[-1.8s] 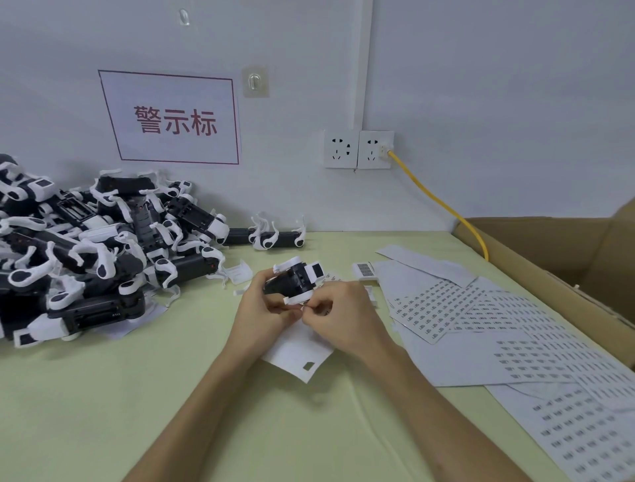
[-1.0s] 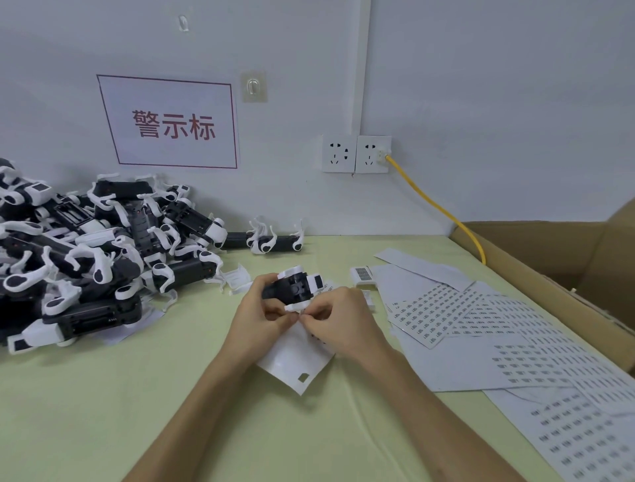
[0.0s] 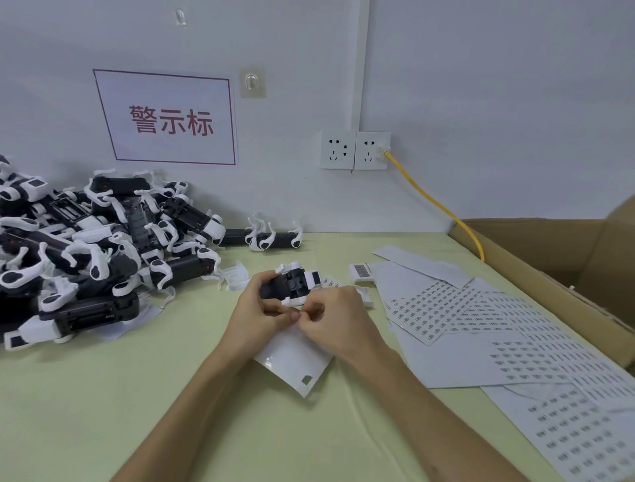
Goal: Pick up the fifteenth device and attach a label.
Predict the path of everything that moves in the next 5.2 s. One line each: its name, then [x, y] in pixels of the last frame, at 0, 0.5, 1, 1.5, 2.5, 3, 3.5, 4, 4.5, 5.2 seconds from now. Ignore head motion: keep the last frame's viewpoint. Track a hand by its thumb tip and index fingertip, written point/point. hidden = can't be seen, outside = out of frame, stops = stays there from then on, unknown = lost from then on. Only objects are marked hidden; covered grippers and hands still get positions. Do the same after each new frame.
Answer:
black and white robot dog: [283, 286] [282, 285] [282, 286] [280, 285] [282, 283] [280, 283] [282, 284] [275, 279] [258, 253] [258, 254]
narrow white label sheet: [298, 350] [298, 347] [298, 339] [296, 335] [297, 332] [298, 339] [301, 336] [307, 333] [315, 348] [315, 348]
left hand: [296, 314]/[282, 273] [294, 313]/[281, 273] [289, 315]/[280, 274] [287, 312]/[277, 272] [287, 313]/[278, 272] [290, 313]/[278, 273] [294, 319]/[282, 273] [293, 292]/[274, 268] [251, 252]/[261, 254] [253, 252]/[263, 257]
right hand: [303, 314]/[303, 319] [304, 311]/[305, 317] [303, 315]/[300, 317] [308, 310]/[300, 316] [308, 309]/[301, 311] [305, 312]/[305, 315] [309, 310]/[307, 316] [327, 287]/[321, 294] [315, 275]/[313, 283] [298, 284]/[294, 276]

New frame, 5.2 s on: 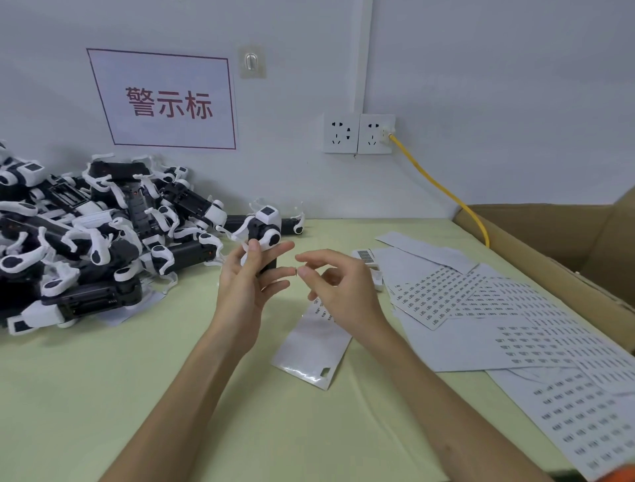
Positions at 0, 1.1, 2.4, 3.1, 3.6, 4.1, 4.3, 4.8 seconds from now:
black and white robot dog: [261, 238] [271, 241] [256, 252] [256, 253] [255, 256] [272, 323] [273, 328] [271, 333]
small white label sticker: hidden hidden [278, 260] [277, 261] [283, 253] [296, 334] [294, 341] [293, 345]
left hand: [256, 236]/[266, 242] [237, 234]/[248, 260] [279, 270]/[278, 262] [278, 268]/[270, 261] [271, 266]/[269, 262] [309, 351]/[301, 318] [307, 349]/[297, 325] [303, 349]/[290, 334]
right hand: [301, 268]/[298, 261] [273, 289]/[314, 228] [296, 268]/[280, 264] [293, 272]/[276, 263] [308, 256]/[285, 254] [323, 358]/[295, 340] [317, 367]/[292, 345] [304, 378]/[292, 339]

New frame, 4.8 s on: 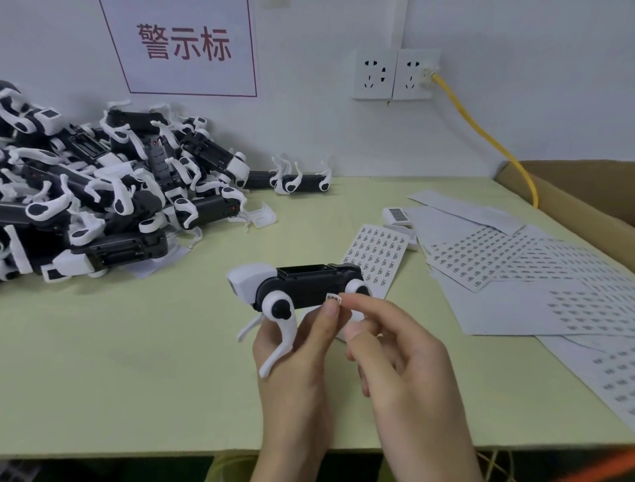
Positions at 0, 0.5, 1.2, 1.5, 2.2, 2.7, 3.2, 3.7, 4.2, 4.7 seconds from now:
black and white robot dog: [305, 286] [304, 286] [302, 290] [288, 293] [304, 292] [315, 283] [307, 290] [304, 284] [423, 241] outside
small white label sticker: [333, 298] [333, 299] [331, 302] [320, 299] [329, 296] [337, 292] [328, 299] [325, 294] hidden hidden
left hand: [341, 304]/[325, 289] [343, 308]/[327, 287] [337, 306]/[317, 292] [328, 302]/[301, 291] [339, 305]/[326, 291] [317, 280]/[333, 281] [342, 307]/[332, 289] [312, 292]/[333, 282] [360, 316]/[375, 289] [347, 314]/[375, 307]
right hand: [346, 333]/[332, 291] [345, 332]/[326, 301] [346, 341]/[325, 307] [345, 330]/[328, 307] [365, 318]/[367, 290] [378, 318]/[375, 297] [370, 321]/[366, 298] [366, 324]/[364, 297] [445, 265]/[437, 246] [609, 199]/[578, 192]

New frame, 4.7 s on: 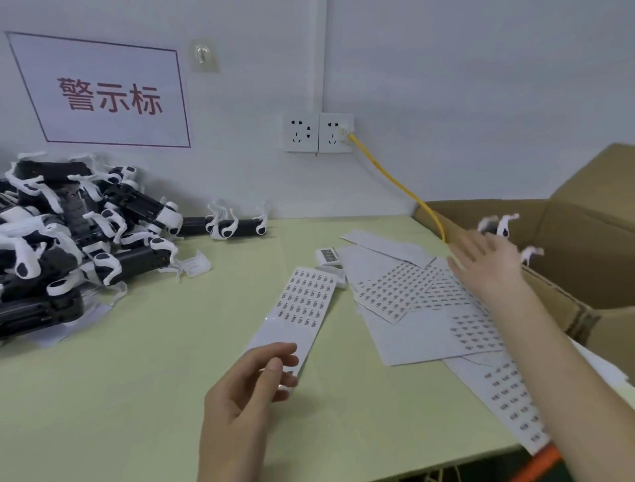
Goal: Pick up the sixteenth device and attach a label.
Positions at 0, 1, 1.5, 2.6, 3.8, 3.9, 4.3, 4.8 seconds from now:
black and white robot dog: [134, 262] [131, 262] [183, 254] [288, 246] [291, 296] [290, 296] [210, 262] [175, 255]
narrow white label sheet: [293, 321] [293, 321] [293, 321] [293, 321] [293, 321] [293, 321] [293, 321] [274, 349]
left hand: [274, 362]/[297, 353] [115, 279]/[119, 261] [161, 271]/[168, 259] [271, 270]/[292, 284] [283, 328]/[301, 303] [283, 326]/[300, 300] [209, 257]/[220, 276] [158, 253]/[186, 265]
right hand: [485, 237]/[466, 231] [290, 317]/[278, 325] [288, 303]/[275, 304] [301, 276]/[312, 251] [271, 321]/[281, 271] [267, 323]/[280, 269] [306, 300]/[328, 279] [299, 313]/[281, 272]

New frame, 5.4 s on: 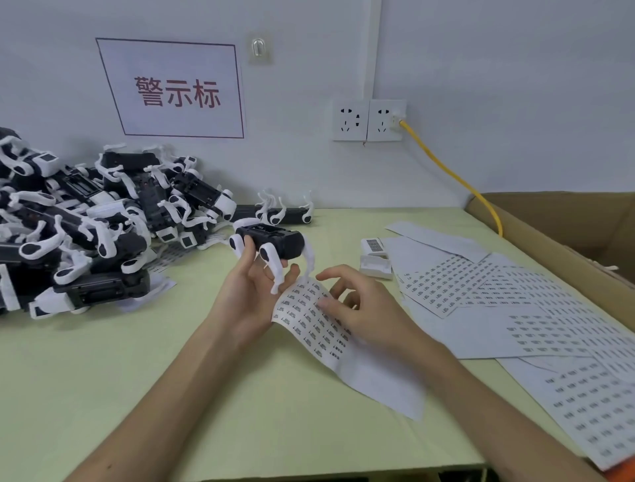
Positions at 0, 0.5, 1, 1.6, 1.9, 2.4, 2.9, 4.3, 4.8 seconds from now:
black and white robot dog: [271, 241] [274, 241] [276, 243] [285, 247] [284, 246] [283, 247] [290, 249] [307, 259] [301, 255]
narrow white label sheet: [345, 353] [359, 355] [359, 367] [358, 371] [358, 370] [357, 379] [362, 381] [360, 400] [362, 392]
left hand: [253, 231]/[290, 251] [259, 233]/[285, 253] [259, 233]/[291, 251] [271, 236]/[304, 269] [270, 238]/[302, 263] [270, 239]/[305, 252] [276, 239]/[307, 251] [299, 248]/[310, 277] [294, 248]/[305, 287]
right hand: [319, 298]/[316, 279] [330, 292]/[317, 281] [325, 294]/[322, 289] [333, 292]/[325, 296] [330, 290]/[330, 290] [323, 304]/[325, 296] [334, 297]/[328, 302] [331, 307]/[329, 314] [329, 302]/[322, 306]

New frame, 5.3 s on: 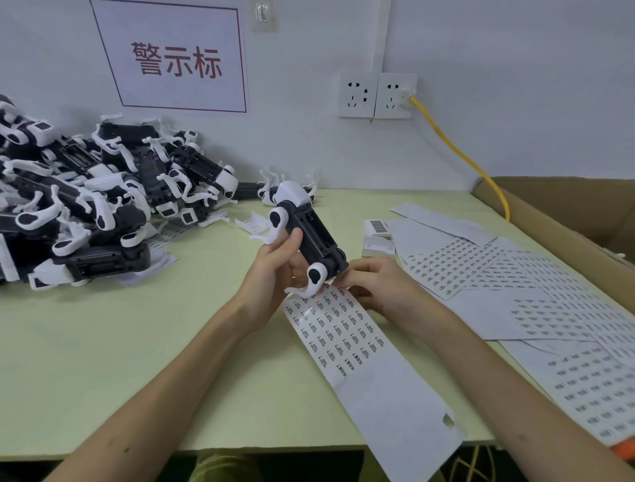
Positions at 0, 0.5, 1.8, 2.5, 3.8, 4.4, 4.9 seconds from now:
black and white robot dog: [309, 235] [306, 232] [271, 213] [279, 213] [275, 290] [282, 292] [290, 294]
narrow white label sheet: [364, 370] [370, 365] [354, 353] stops
small white label sticker: hidden hidden [327, 260] [329, 264] [303, 311] [317, 311] [322, 314]
left hand: [301, 230]/[309, 277] [298, 231]/[311, 268] [259, 208]/[289, 217] [268, 209]/[296, 208] [298, 305]/[286, 284] [311, 311]/[295, 290] [321, 315]/[300, 292]
right hand: [334, 286]/[330, 287] [332, 273]/[328, 282] [336, 260]/[328, 261] [328, 266]/[329, 274] [306, 326]/[309, 320] [315, 327]/[320, 320] [327, 333]/[328, 323]

